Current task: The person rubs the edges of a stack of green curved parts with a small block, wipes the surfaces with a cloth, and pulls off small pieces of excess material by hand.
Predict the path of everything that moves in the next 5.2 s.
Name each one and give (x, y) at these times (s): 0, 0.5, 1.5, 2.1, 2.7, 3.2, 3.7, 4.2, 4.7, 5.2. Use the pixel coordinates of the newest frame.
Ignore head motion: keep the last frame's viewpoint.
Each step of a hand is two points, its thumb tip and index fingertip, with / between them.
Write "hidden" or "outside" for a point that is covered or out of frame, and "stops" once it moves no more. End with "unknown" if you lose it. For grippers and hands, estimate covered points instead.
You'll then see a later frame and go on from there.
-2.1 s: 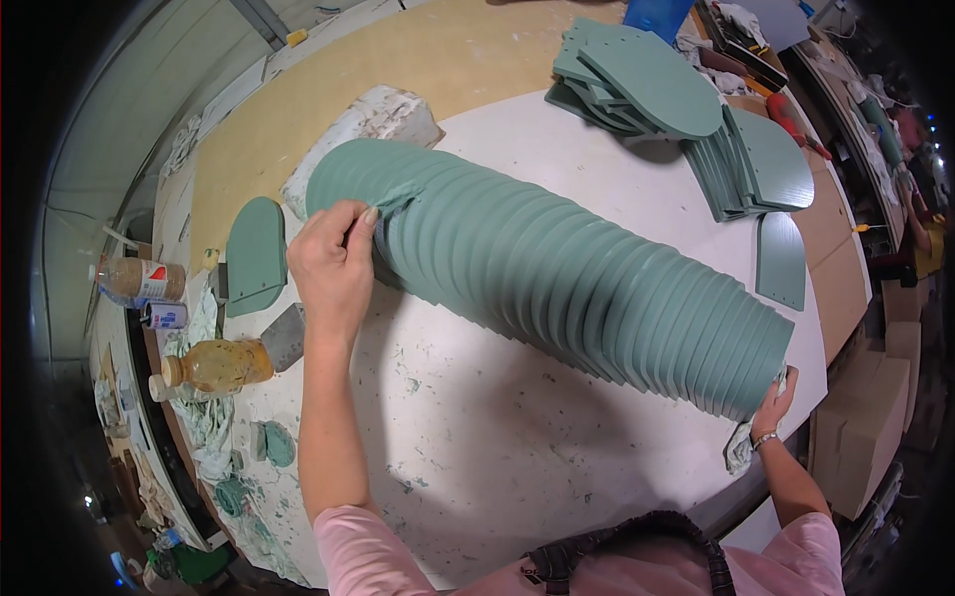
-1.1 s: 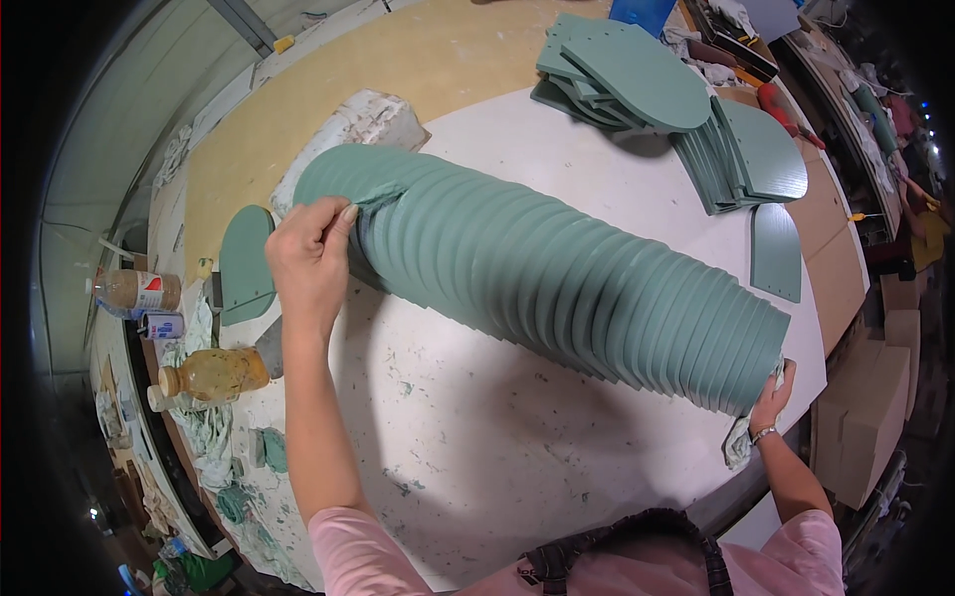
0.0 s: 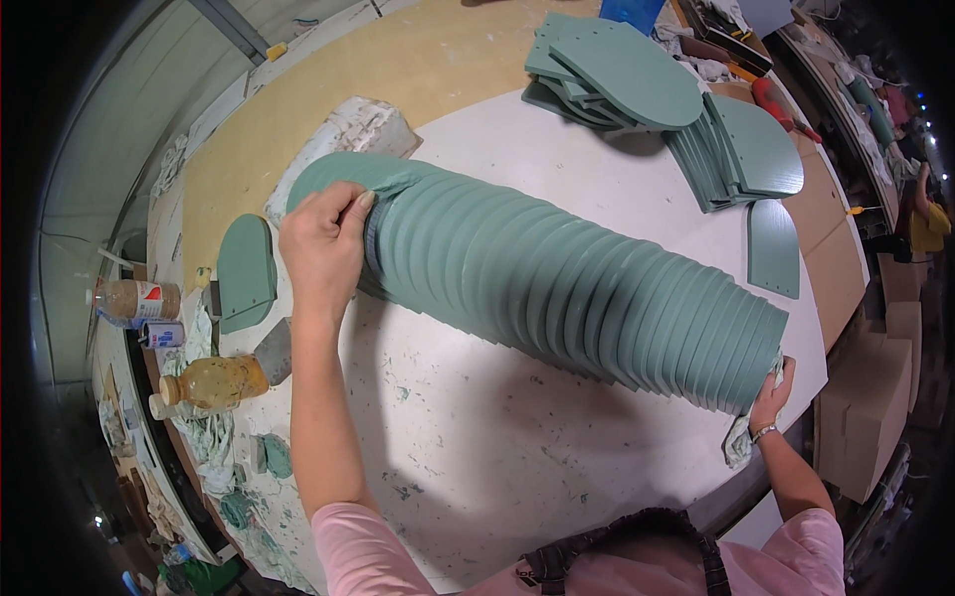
small green-coated applicator tool: (386, 189) (386, 207) (303, 246) (296, 257) (327, 266) (331, 239) (329, 241) (329, 249) (336, 262) (342, 280)
left hand: (366, 198)/(362, 197) (363, 214)/(357, 224) (292, 268)/(302, 277) (290, 279)/(299, 283) (314, 287)/(321, 291) (318, 260)/(319, 261) (313, 264)/(312, 262) (320, 275)/(317, 269) (325, 286)/(326, 284) (332, 304)/(336, 301)

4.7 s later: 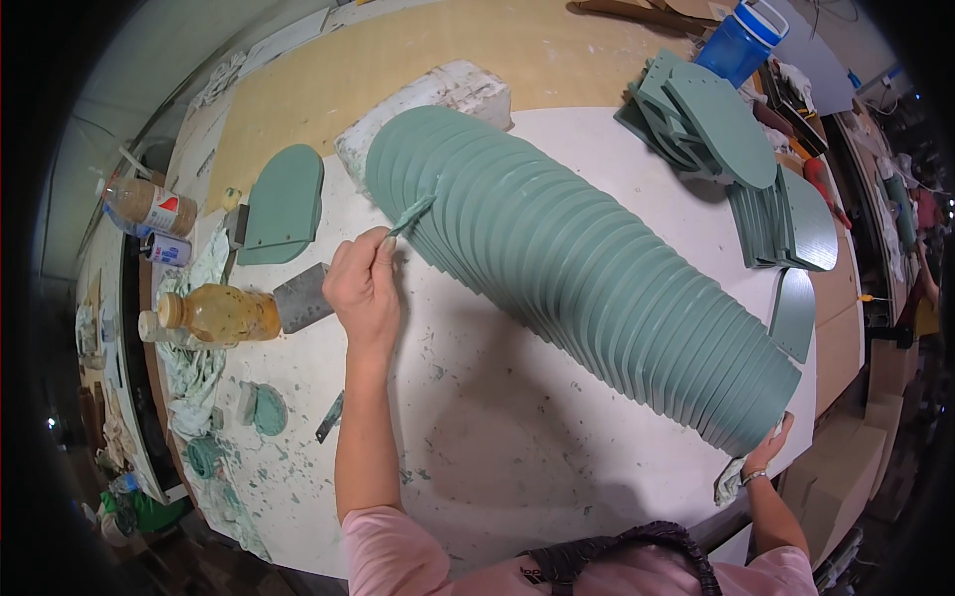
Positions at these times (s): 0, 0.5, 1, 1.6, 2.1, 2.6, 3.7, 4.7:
small green-coated applicator tool: (407, 218) (405, 239) (418, 259) (398, 244) (374, 235) (376, 240) (357, 190) (382, 143)
left hand: (388, 239)/(389, 238) (388, 261)/(392, 259) (399, 278)/(406, 276) (382, 264)/(387, 264) (362, 257)/(370, 258) (364, 259)/(370, 258) (344, 213)/(348, 210) (367, 164)/(368, 162)

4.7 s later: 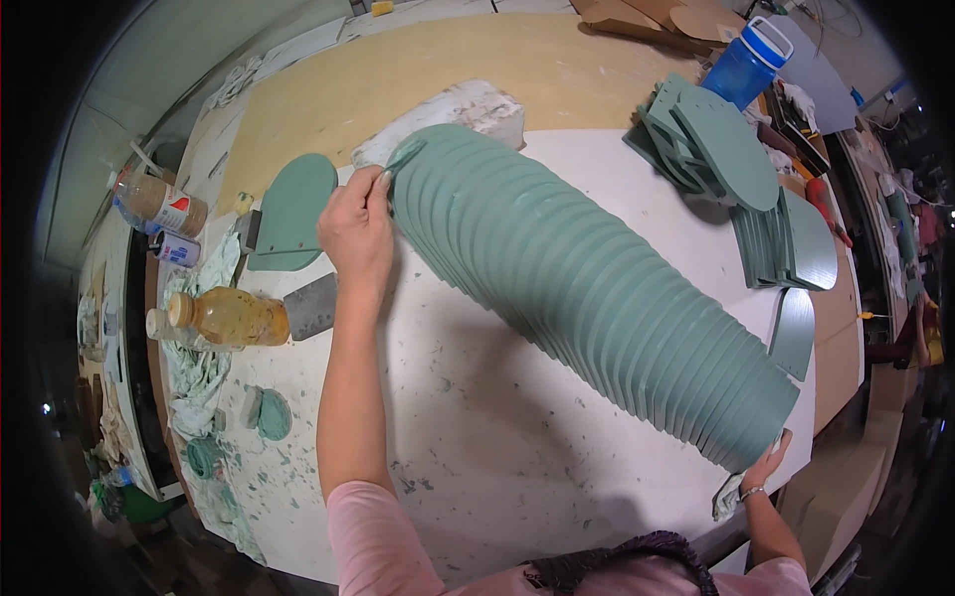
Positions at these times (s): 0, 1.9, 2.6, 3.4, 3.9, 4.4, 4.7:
small green-coated applicator tool: (400, 158) (523, 240) (590, 295) (632, 351) (683, 401) (699, 402) (702, 403)
green-stained white cloth: (730, 493) (728, 483) (732, 480) (734, 471) (741, 473) (768, 442) (770, 448)
left hand: (384, 178)/(385, 176) (506, 259)/(503, 265) (574, 305)/(565, 305) (619, 378)/(615, 377) (678, 423)/(670, 422) (697, 422)/(689, 424) (702, 420)/(693, 421)
right hand: (772, 441)/(778, 427) (760, 441)/(768, 429) (759, 439)/(766, 428) (746, 440)/(762, 426) (741, 449)/(759, 433) (767, 425)/(783, 403) (753, 435)/(770, 383)

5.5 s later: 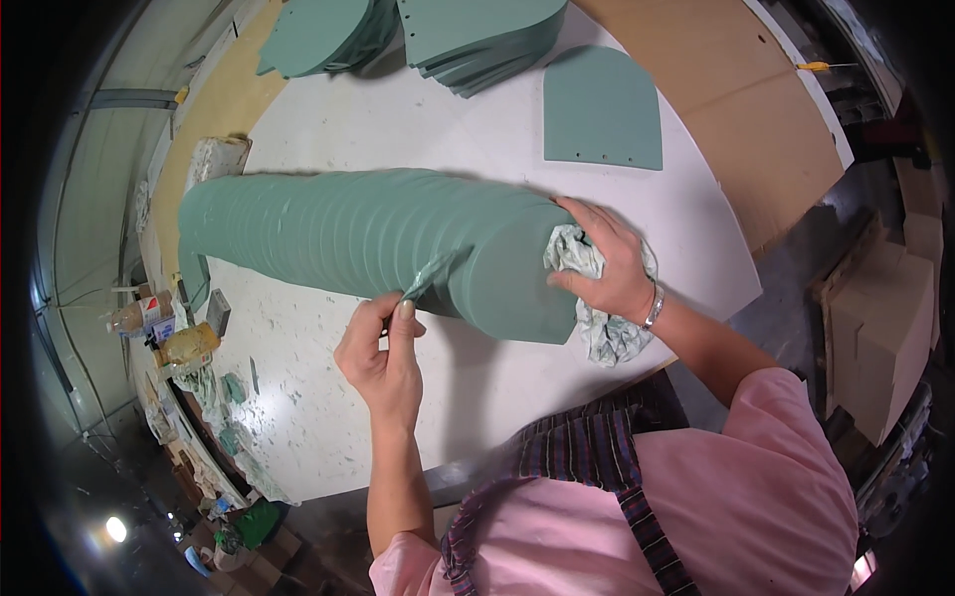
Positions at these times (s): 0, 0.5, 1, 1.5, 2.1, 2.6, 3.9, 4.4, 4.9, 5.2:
small green-coated applicator tool: (424, 280) (396, 318) (375, 319) (366, 308) (352, 316) (264, 384) hidden hidden hidden hidden
green-stained white cloth: (600, 298) (597, 299) (597, 296) (593, 296) (594, 292) (635, 339) (308, 242) (307, 268) (289, 258) (258, 282)
left hand: (404, 300)/(407, 300) (387, 340)/(391, 341) (367, 341)/(369, 339) (357, 330)/(360, 330) (346, 339)/(352, 341) (269, 397)/(273, 395) (301, 195)/(301, 155) (294, 250)/(289, 222) (286, 257)/(266, 224) (232, 296)/(231, 303)
right hand: (556, 274)/(563, 200) (558, 272)/(566, 199) (563, 266)/(573, 201) (570, 264)/(573, 203) (577, 256)/(576, 202) (644, 290)/(656, 249) (360, 212)/(368, 146) (348, 229)/(388, 179) stops

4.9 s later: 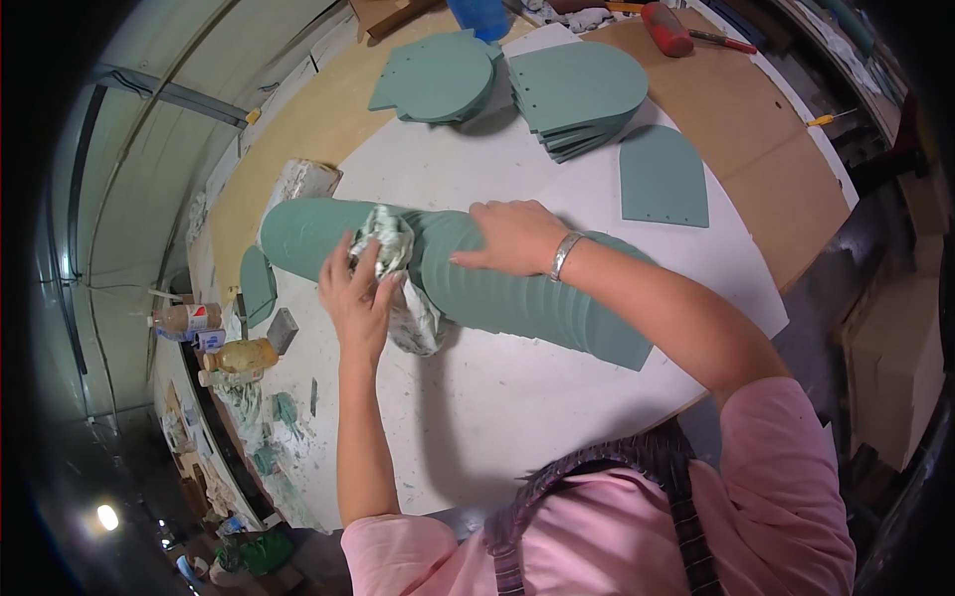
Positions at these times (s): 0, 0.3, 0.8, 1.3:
green-stained white cloth: (398, 280) (357, 299) (379, 310) (389, 314)
left hand: (393, 279)/(382, 245) (330, 307)/(324, 315) (409, 225)/(409, 211) (391, 264)/(387, 248)
right hand: (460, 261)/(489, 225) (461, 258)/(487, 224) (447, 271)/(459, 221) (435, 267)/(460, 216)

